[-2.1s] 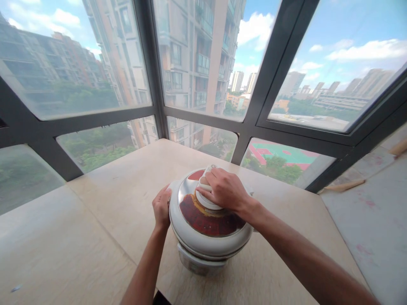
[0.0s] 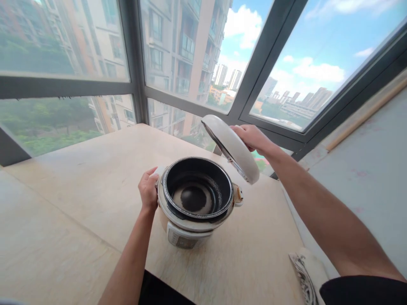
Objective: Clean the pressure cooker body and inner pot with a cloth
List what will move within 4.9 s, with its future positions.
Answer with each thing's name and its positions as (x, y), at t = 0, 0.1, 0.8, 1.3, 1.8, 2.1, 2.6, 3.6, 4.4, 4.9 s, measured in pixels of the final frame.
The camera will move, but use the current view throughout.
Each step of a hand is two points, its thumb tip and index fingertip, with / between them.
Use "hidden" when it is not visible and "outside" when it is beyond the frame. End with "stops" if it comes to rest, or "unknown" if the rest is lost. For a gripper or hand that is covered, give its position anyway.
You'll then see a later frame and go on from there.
gold and white pressure cooker body: (193, 208) (196, 207) (190, 204) (187, 202) (193, 203) (196, 204) (189, 219) (194, 220) stops
white and red pressure cooker lid: (231, 148) (248, 155) (259, 191) (255, 191) (247, 170) (251, 154) (214, 181) (199, 187) stops
right hand: (232, 128)/(238, 139) (246, 136)/(252, 143) (260, 176)/(264, 179) (255, 177)/(261, 179) (251, 157)/(253, 158) (252, 139)/(254, 136) (208, 161)/(207, 155) (185, 178)/(194, 165) unknown

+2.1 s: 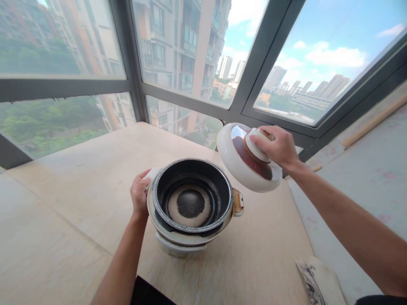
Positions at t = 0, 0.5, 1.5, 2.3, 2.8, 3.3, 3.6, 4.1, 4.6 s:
gold and white pressure cooker body: (189, 210) (181, 228) (188, 228) stops
white and red pressure cooker lid: (251, 156) (205, 189) (189, 194) (191, 193) (191, 193) (190, 192) (193, 190) stops
right hand: (252, 138)/(254, 135) (198, 166)/(198, 158) (174, 185)/(185, 169) unknown

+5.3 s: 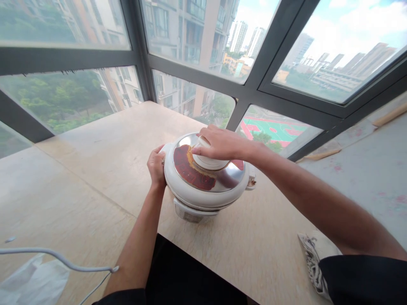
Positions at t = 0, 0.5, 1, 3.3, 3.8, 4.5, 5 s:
gold and white pressure cooker body: (200, 201) (200, 200) (200, 201) (161, 169) (154, 158) stops
white and red pressure cooker lid: (207, 166) (205, 167) (205, 167) (159, 138) (148, 130) stops
folded beige cloth: (316, 260) (316, 260) (316, 260) (316, 260) (316, 260) (344, 243) (296, 210)
right hand: (192, 151)/(198, 140) (199, 143)/(203, 139) (201, 147)/(203, 141) (197, 148)/(196, 144) (192, 148)/(191, 146) (307, 252)/(309, 235) (287, 223)/(290, 207)

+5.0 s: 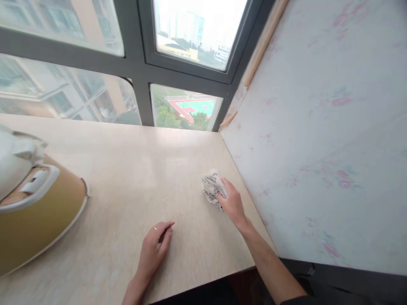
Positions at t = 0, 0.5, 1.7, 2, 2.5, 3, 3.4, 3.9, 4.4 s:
folded beige cloth: (214, 187) (108, 181) (114, 180) stops
left hand: (171, 229)/(174, 225) (166, 231)/(168, 236) (169, 212)/(174, 209) stops
right hand: (220, 193)/(219, 178) (116, 184)/(108, 178) (192, 193)/(191, 196) (192, 193)/(191, 198) stops

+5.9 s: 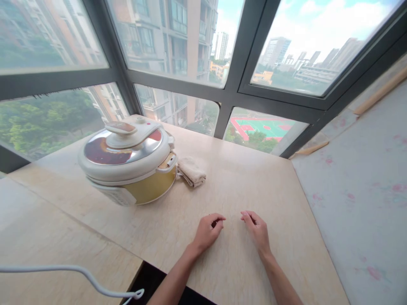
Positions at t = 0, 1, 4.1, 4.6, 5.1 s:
gold and white pressure cooker body: (132, 179) (132, 179) (132, 179) (143, 194) (191, 210)
white and red pressure cooker lid: (124, 147) (124, 147) (124, 147) (135, 157) (193, 180)
folded beige cloth: (191, 173) (205, 174) (336, 232) stops
left hand: (220, 222)/(226, 222) (201, 239)/(207, 236) unknown
right hand: (243, 212)/(241, 215) (215, 183)/(215, 171) (172, 167)/(177, 168) (178, 165)/(183, 173) (246, 188)/(245, 194)

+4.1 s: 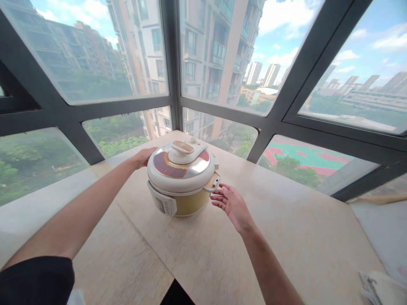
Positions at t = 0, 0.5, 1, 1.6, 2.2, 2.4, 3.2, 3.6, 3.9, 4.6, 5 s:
gold and white pressure cooker body: (182, 193) (188, 206) (237, 239) (294, 276) (299, 275) (300, 276) (284, 260) (281, 259) (272, 256) (270, 255) (274, 257)
white and red pressure cooker lid: (181, 163) (188, 172) (241, 206) (301, 240) (304, 236) (305, 235) (288, 223) (288, 224) (283, 222) (280, 223) (284, 223)
right hand: (223, 188)/(221, 188) (227, 188)/(227, 195) (306, 231)/(301, 237) (399, 278)/(397, 299) (401, 276)/(398, 295) (403, 278)/(392, 291) (373, 256)/(357, 268) (369, 255)/(354, 264) outside (276, 199)/(290, 195) (282, 199)/(290, 196)

